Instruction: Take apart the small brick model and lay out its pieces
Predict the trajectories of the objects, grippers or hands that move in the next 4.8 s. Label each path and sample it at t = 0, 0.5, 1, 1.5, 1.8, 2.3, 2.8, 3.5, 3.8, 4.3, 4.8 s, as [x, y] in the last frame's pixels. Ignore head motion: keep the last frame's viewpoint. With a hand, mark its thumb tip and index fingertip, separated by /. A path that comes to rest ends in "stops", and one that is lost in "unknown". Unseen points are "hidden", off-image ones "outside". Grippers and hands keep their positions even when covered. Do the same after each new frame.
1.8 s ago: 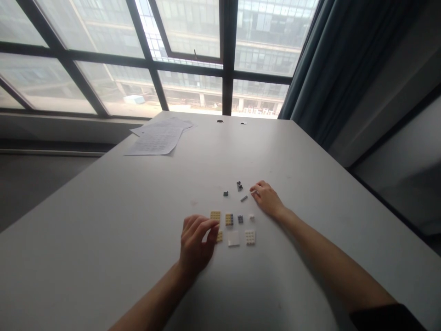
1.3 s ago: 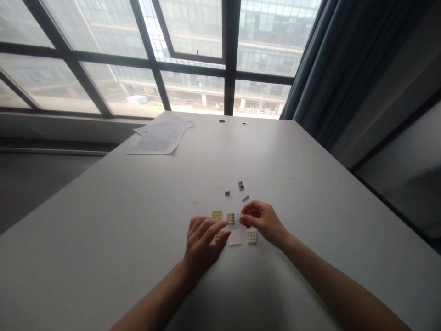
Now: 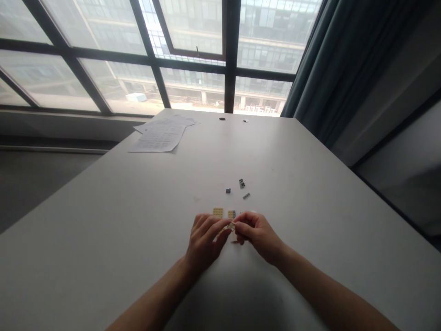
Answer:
small white curved brick: [232, 223] [234, 222] [256, 203] [264, 212] [264, 212] hidden hidden [264, 212] stops
long gray brick: [246, 196] [246, 196] [246, 196] [246, 196] [246, 196] [246, 196] [249, 194] [249, 234] [244, 235] [238, 231] [274, 204]
left hand: [227, 229]/[230, 223] [227, 233]/[232, 232] [229, 232]/[231, 233] [226, 227]/[228, 228] [225, 227]/[227, 228] [222, 223]/[224, 223] [221, 224]/[224, 223] [236, 238]/[243, 233] [235, 239]/[239, 238] [232, 239]/[237, 235] [233, 234]/[233, 234]
right hand: [234, 225]/[234, 227] [235, 227]/[238, 222] [260, 204]/[256, 203] [268, 209]/[264, 210] [269, 209]/[264, 210] [255, 199]/[248, 193] [253, 194]/[250, 196] [252, 228]/[251, 229] [247, 233]/[245, 234] [236, 228]/[240, 232] [278, 203]/[276, 205]

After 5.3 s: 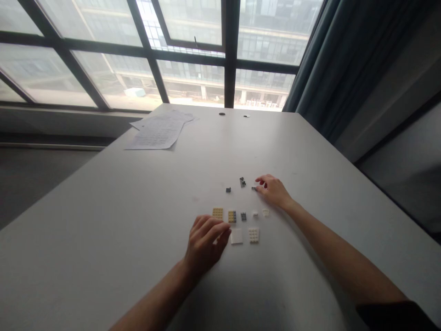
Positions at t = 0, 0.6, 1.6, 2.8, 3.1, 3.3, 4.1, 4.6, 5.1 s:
gray studded brick: [243, 184] [241, 184] [240, 189] [230, 224] [231, 225] [235, 230] [264, 233] stops
left hand: [227, 230]/[230, 230] [226, 230]/[229, 229] [227, 230]/[230, 230] [226, 226]/[227, 227] [228, 228]/[228, 228] [231, 231]/[231, 231] [256, 279]/[258, 243] [256, 275]/[258, 239] [256, 274]/[259, 239]
right hand: [258, 187]/[254, 183] [244, 186]/[239, 181] [246, 190]/[242, 192] [234, 221]/[235, 226] [236, 222]/[234, 224] [241, 230]/[235, 229] [270, 236]/[265, 233] [266, 239]/[260, 231] [264, 241]/[258, 226]

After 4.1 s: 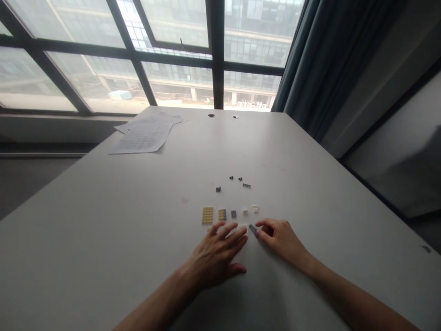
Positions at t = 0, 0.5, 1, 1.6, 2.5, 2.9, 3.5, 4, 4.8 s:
long gray brick: [247, 186] [247, 186] [247, 186] [247, 186] [247, 186] [247, 186] [229, 200] [223, 219] [223, 222]
left hand: [246, 273]/[248, 239] [246, 270]/[248, 235] [246, 269]/[249, 236] [246, 268]/[249, 236] [238, 248]/[241, 229] [206, 204]/[206, 198] [212, 216]/[215, 207] [217, 224]/[218, 221] [219, 226]/[219, 226]
right hand: [259, 232]/[254, 229] [256, 235]/[250, 228] [254, 237]/[248, 223] [252, 237]/[249, 225] [253, 232]/[250, 222] [261, 208]/[258, 201] [231, 201]/[231, 204] [225, 213]/[226, 216] [226, 221]/[228, 224]

